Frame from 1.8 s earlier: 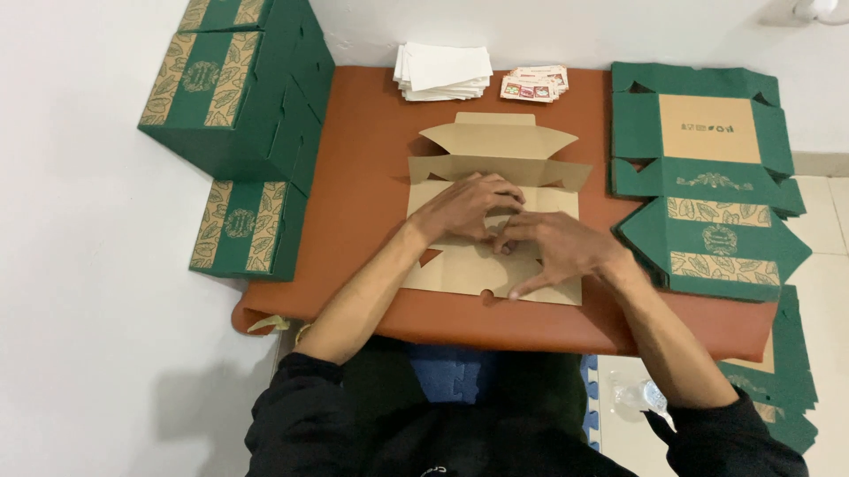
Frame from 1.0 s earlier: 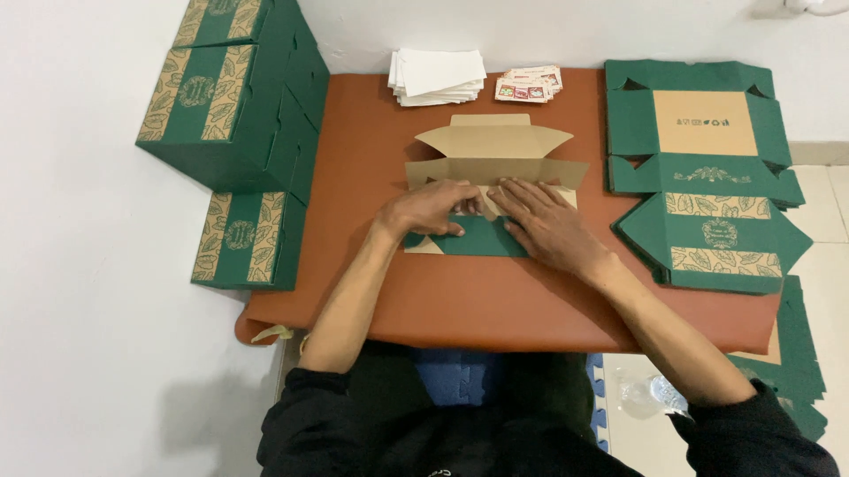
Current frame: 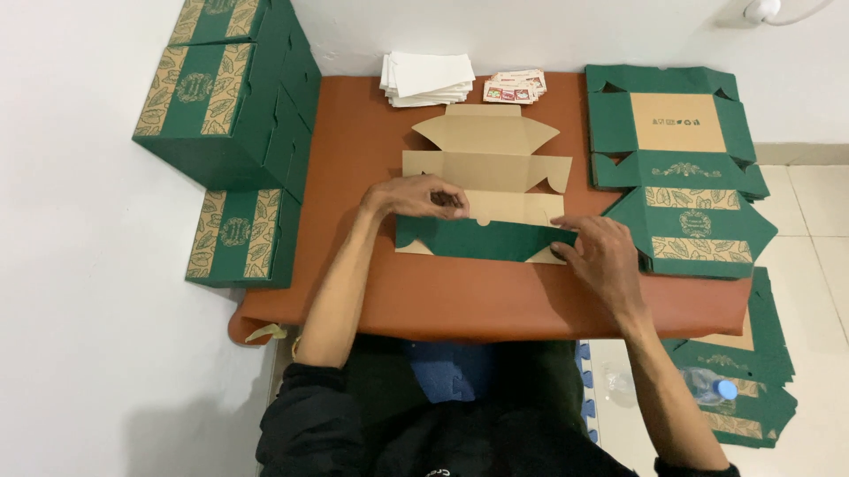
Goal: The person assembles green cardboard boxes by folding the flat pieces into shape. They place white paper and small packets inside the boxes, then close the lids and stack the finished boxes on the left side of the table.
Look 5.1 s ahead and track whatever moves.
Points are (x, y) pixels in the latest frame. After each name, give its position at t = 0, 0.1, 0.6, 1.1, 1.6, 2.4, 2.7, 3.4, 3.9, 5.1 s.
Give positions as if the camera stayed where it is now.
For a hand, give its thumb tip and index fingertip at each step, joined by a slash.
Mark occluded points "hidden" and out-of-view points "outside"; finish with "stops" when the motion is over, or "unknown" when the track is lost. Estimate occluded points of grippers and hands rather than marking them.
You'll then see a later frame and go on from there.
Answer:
left hand: (470, 218)/(465, 219) (473, 207)/(465, 229) (446, 257)/(460, 237) (448, 255)/(458, 240) (421, 276)/(396, 252) (490, 303)/(461, 265) (475, 296)/(445, 248) (446, 303)/(451, 254) stops
right hand: (551, 250)/(553, 222) (567, 250)/(565, 234) (559, 279)/(573, 238) (493, 292)/(491, 280) (502, 288)/(502, 261) (499, 291)/(505, 265) (523, 264)/(522, 249) (550, 197)/(545, 180) (552, 188)/(552, 189) (522, 204)/(517, 182)

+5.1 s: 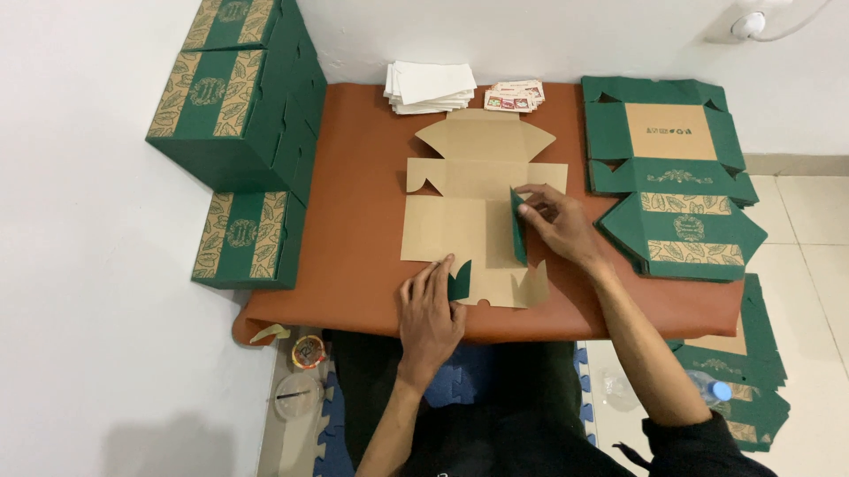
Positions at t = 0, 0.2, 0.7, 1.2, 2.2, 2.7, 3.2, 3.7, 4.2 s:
green cardboard box with brown interior: (482, 213) (483, 213) (485, 215) (485, 214) (486, 212) (485, 212) (493, 245) (537, 223) (533, 229)
left hand: (449, 303)/(452, 254) (440, 292)/(430, 250) (439, 259)/(405, 221) (440, 227)/(407, 198) (507, 256)/(480, 222) (498, 258)/(469, 221) (452, 298)/(460, 258) (451, 209)/(462, 174) (441, 320)/(446, 287)
right hand: (522, 209)/(517, 188) (501, 225)/(498, 218) (497, 234)/(501, 223) (496, 234)/(501, 224) (496, 233)/(501, 224) (506, 221)/(505, 217) (554, 195)/(560, 171) (605, 243)/(627, 208) (555, 288)/(551, 250)

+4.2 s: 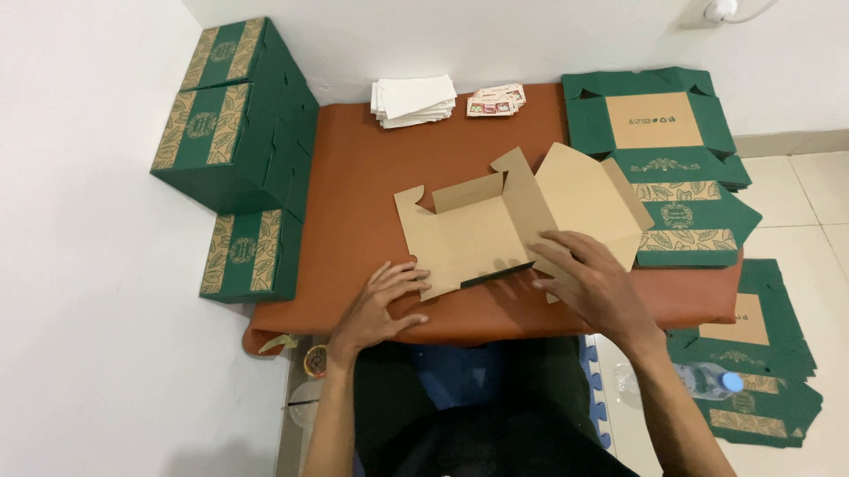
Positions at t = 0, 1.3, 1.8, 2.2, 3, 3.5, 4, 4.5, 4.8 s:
left hand: (430, 319)/(433, 287) (443, 253)/(441, 250) (455, 253)/(456, 244) (461, 258)/(460, 250) (470, 263)/(471, 238) stops
right hand: (537, 282)/(529, 244) (485, 251)/(479, 245) (481, 254)/(479, 249) (477, 254)/(478, 251) (564, 273)/(534, 234) (538, 254)/(537, 245) (541, 248)/(545, 245) (544, 253)/(544, 241) (525, 253)/(529, 242)

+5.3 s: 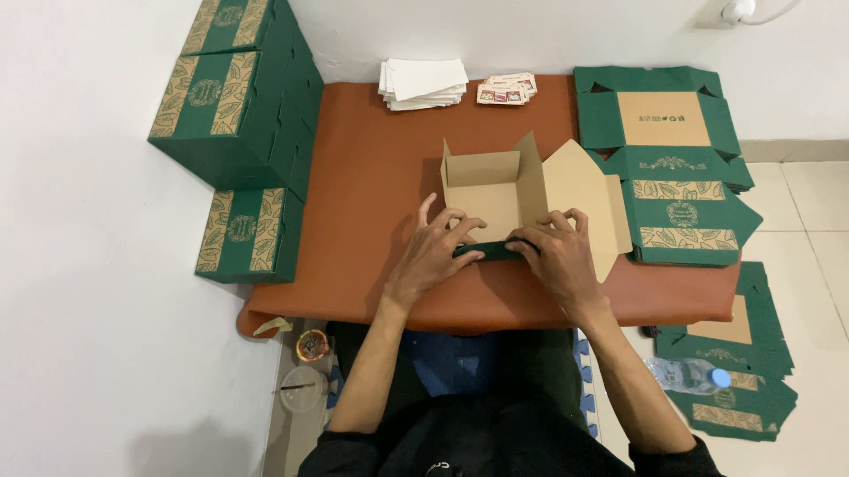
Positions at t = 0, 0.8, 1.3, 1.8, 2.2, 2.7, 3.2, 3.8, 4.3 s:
green cardboard box with brown interior: (515, 203) (510, 201) (501, 207) (477, 220) (503, 209) (473, 166) (459, 151) stops
left hand: (477, 254)/(483, 226) (479, 257)/(483, 228) (475, 262)/(480, 233) (517, 302)/(529, 266) (480, 280)/(497, 250) (483, 193)/(471, 196) (472, 191)/(482, 163) (472, 194)/(495, 138) (474, 195)/(491, 140)
right hand: (511, 244)/(513, 236) (501, 253)/(504, 240) (494, 256)/(494, 252) (536, 225)/(531, 219) (526, 160)/(516, 160) (550, 118)/(527, 115) (505, 178)/(515, 176) (505, 171)/(525, 181) (494, 180)/(515, 184)

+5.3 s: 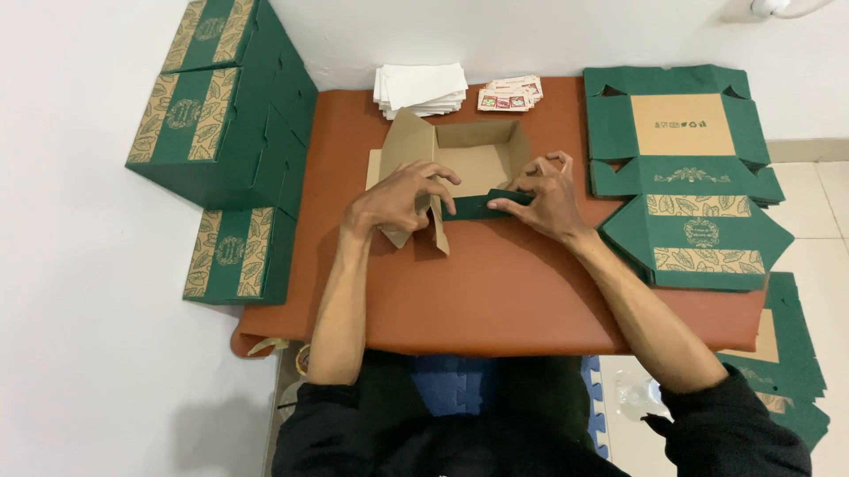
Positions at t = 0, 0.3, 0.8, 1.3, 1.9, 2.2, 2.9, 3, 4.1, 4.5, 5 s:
green cardboard box with brown interior: (462, 168) (463, 168) (462, 168) (461, 168) (461, 166) (460, 167) (461, 167) (460, 166) (488, 201) stops
left hand: (423, 217)/(452, 215) (436, 232)/(453, 222) (453, 206)/(436, 203) (455, 199)/(431, 195) (455, 204)/(441, 198) (452, 199)/(434, 197) (458, 207)/(462, 185) (461, 209)/(462, 188) (453, 238)/(461, 244) (449, 234)/(451, 244) (453, 217)/(446, 233)
right hand: (491, 201)/(510, 195) (490, 207)/(507, 196) (486, 207)/(503, 192) (490, 201)/(504, 196) (486, 202)/(506, 197) (486, 200)/(507, 197) (485, 203)/(500, 199) (485, 204)/(502, 199) (539, 165)/(523, 142) (520, 176)/(506, 156) (511, 183)/(513, 190)

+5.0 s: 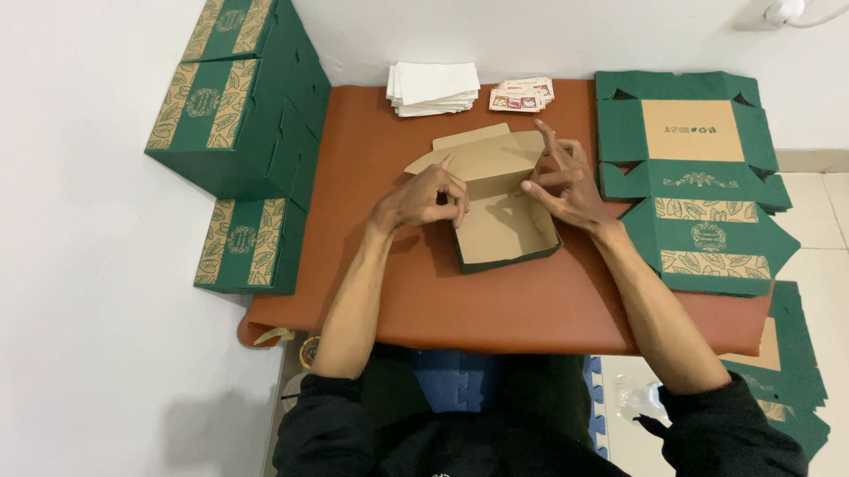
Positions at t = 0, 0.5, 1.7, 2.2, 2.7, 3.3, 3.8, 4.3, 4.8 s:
green cardboard box with brown interior: (496, 204) (500, 203) (504, 206) (504, 204) (507, 209) (502, 209) (500, 208) (498, 173) (509, 178)
white paper sheet: hidden hidden (456, 84) (516, 243) (500, 243) stops
small printed packet: hidden hidden hidden hidden (530, 97) (535, 101) (489, 228) stops
left hand: (464, 213)/(456, 229) (465, 204)/(460, 216) (424, 88)/(437, 77) (501, 248)/(483, 246) (511, 123)/(511, 113) (526, 118)/(534, 112) (502, 176)/(493, 175) (445, 140)/(425, 111) (454, 155)/(460, 120)
right hand: (521, 183)/(523, 190) (538, 176)/(545, 198) (570, 149)/(564, 133) (566, 147)/(558, 135) (566, 151)/(562, 139) (567, 148)/(565, 140) (566, 152)/(565, 143) (573, 148)/(594, 124) (560, 149)/(576, 128)

